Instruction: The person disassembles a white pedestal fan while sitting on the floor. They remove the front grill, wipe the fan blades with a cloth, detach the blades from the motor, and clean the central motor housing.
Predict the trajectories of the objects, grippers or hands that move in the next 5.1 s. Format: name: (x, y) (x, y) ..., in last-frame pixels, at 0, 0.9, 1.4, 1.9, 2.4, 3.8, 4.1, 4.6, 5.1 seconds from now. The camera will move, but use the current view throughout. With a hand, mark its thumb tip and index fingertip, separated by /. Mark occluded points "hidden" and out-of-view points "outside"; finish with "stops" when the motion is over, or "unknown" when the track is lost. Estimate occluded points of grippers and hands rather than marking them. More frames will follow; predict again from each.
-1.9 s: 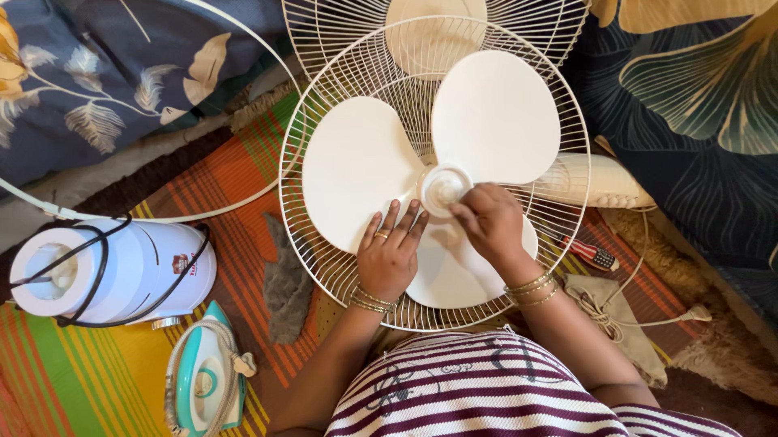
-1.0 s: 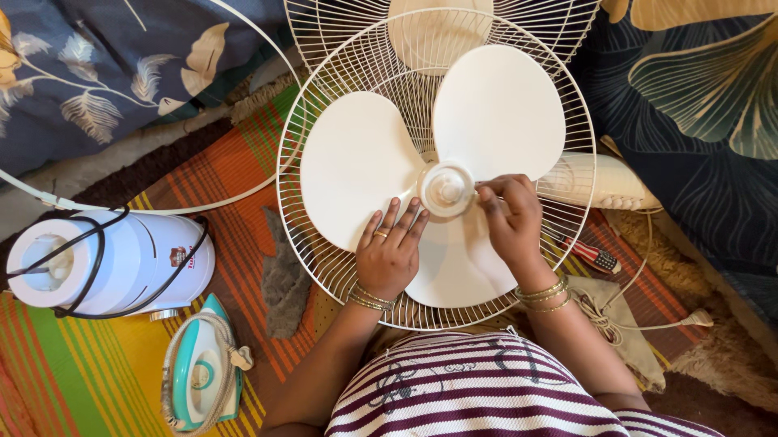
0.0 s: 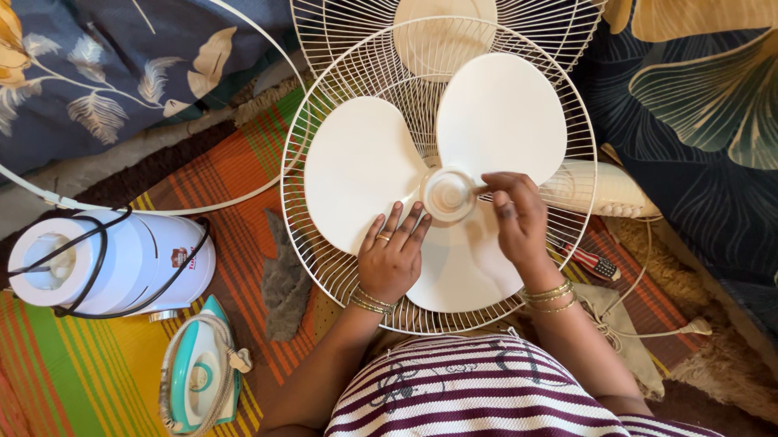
white round blade cap: (451, 195) (448, 192) (449, 193) (449, 194) (578, 175) (579, 235) (579, 235) hidden hidden
left hand: (414, 237)/(427, 214) (412, 238)/(426, 215) (413, 238)/(426, 216) (413, 239)/(426, 215) (410, 243)/(423, 216) (411, 244)/(425, 218) (344, 220)/(346, 191) (286, 200)/(274, 185) (300, 208)/(282, 181)
right hand: (500, 190)/(486, 180) (444, 210)/(458, 177) (442, 208)/(460, 177) (443, 208)/(461, 180) (518, 195)/(553, 171) (625, 217)/(623, 232) (587, 195)/(599, 209) (572, 179)/(576, 169) (549, 183)/(553, 167)

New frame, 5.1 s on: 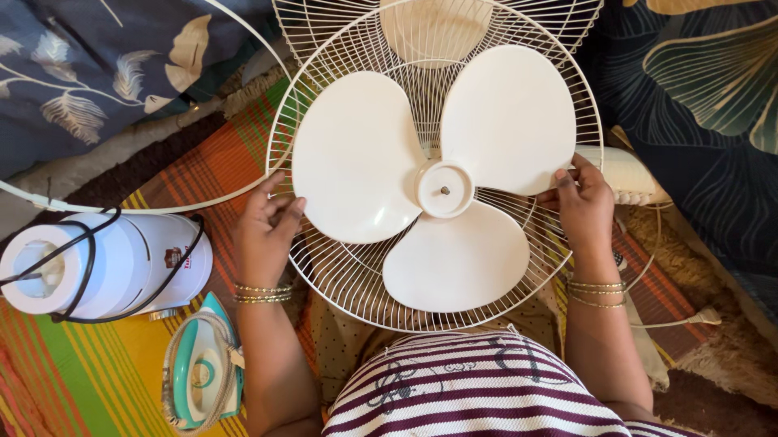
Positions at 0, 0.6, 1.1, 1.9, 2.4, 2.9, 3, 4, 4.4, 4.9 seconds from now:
right hand: (560, 171)/(564, 153) (565, 171)/(569, 150) (567, 170)/(571, 148) (571, 169)/(577, 146) (572, 170)/(579, 146) (572, 171)/(582, 147) (573, 171)/(583, 148) (577, 177)/(590, 155) (580, 178)/(591, 156) (582, 181)/(594, 158)

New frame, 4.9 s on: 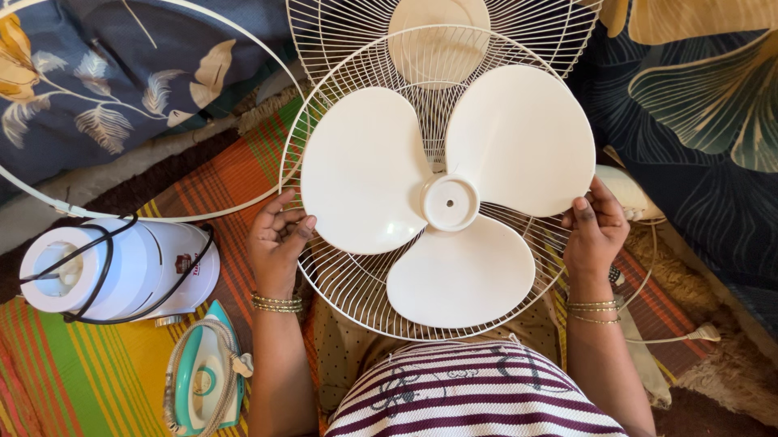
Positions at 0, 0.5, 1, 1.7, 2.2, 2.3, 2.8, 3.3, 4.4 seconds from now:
white three-blade fan propeller: (450, 203) (451, 204) (452, 204) (454, 204) (449, 202) (449, 202) (464, 225) (458, 215) (21, 188)
left hand: (314, 221)/(294, 193) (314, 224)/(293, 197) (313, 224)/(295, 199) (303, 215)/(296, 199) (308, 211)/(301, 192) (307, 213)/(301, 192) (286, 223)/(286, 202) (312, 220)/(301, 189) (46, 383)/(32, 360)
right hand: (577, 196)/(588, 174) (581, 196)/(591, 175) (584, 197)/(593, 175) (590, 191)/(586, 167) (591, 186)/(569, 167) (598, 190)/(570, 170) (637, 204)/(599, 169) (618, 196)/(585, 173) (597, 182)/(565, 177)

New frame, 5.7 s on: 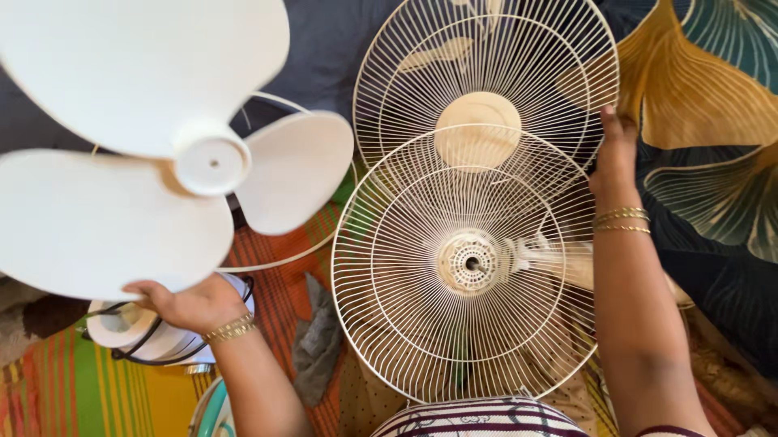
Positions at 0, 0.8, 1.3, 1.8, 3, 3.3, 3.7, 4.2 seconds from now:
white three-blade fan propeller: (212, 163) hidden hidden outside outside stops
front wire grill with cream disc: (478, 130) (460, 120) (459, 120) (455, 120) (465, 123) (464, 120) (465, 125) (470, 134)
left hand: (131, 286)/(120, 261) outside unknown
right hand: (607, 110)/(617, 114) (613, 109)/(601, 104) (612, 106)/(602, 100) (613, 106)/(602, 114) (617, 104)/(600, 97) (620, 103)/(602, 96) (630, 111)/(610, 116) (644, 70)/(618, 82)

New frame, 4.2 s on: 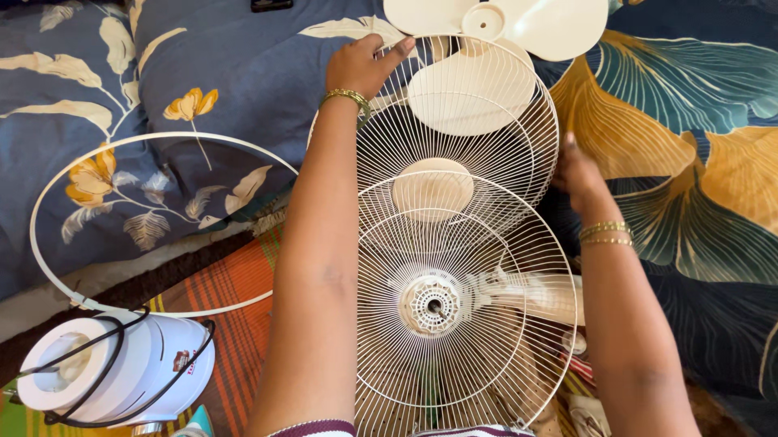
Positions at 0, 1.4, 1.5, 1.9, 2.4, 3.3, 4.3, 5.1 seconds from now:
front wire grill with cream disc: (433, 189) (428, 196) (428, 198) (427, 197) (427, 199) (426, 202) (426, 193) (415, 213)
white fan body with rear grill: (434, 303) (434, 303) (434, 303) (434, 303) (434, 303) (434, 303) (434, 303) (412, 340)
left hand: (414, 46)/(379, 66) (416, 55)/(381, 74) (417, 56)/(383, 73) (419, 56)/(381, 75) (414, 58)/(380, 73) (415, 60)/(379, 78) (405, 134)/(381, 86) (258, 347)/(289, 335)
right hand: (569, 133)/(552, 142) (553, 92)/(532, 92) (552, 91)/(527, 100) (554, 91)/(533, 111) (543, 93)/(514, 107) (545, 95)/(523, 106) (552, 152)/(551, 160) outside/(508, 383)

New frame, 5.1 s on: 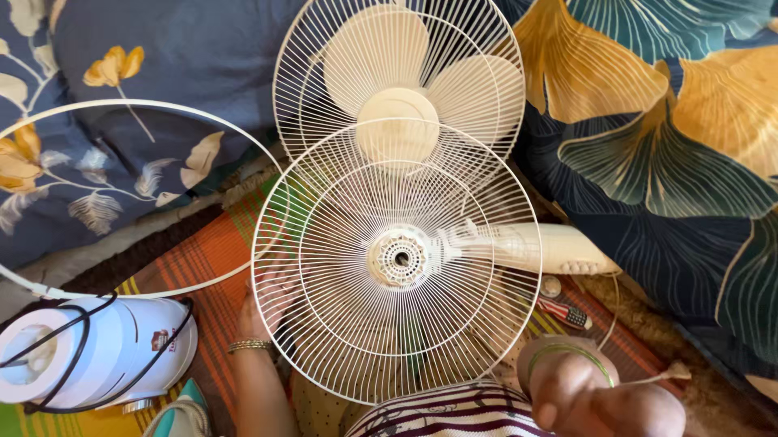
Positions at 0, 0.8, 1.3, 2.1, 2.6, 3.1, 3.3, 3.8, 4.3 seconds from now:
white fan body with rear grill: (400, 257) (399, 247) (384, 237) (382, 243) (396, 244) stops
left hand: (247, 275)/(277, 261) (263, 257)/(258, 241) (286, 244)/(253, 226) (288, 246)/(251, 227) (392, 261)/(383, 229) (391, 260)/(375, 258) (398, 268)/(386, 273) (388, 263)/(376, 243) (384, 275)/(376, 263)
right hand: (503, 351)/(497, 285) (391, 248)/(402, 209) (381, 277)/(411, 220) (411, 284)/(375, 234) (398, 288)/(414, 230) (407, 276)/(404, 234) (409, 276)/(398, 233) (388, 274)/(405, 226) (400, 279)/(388, 233)

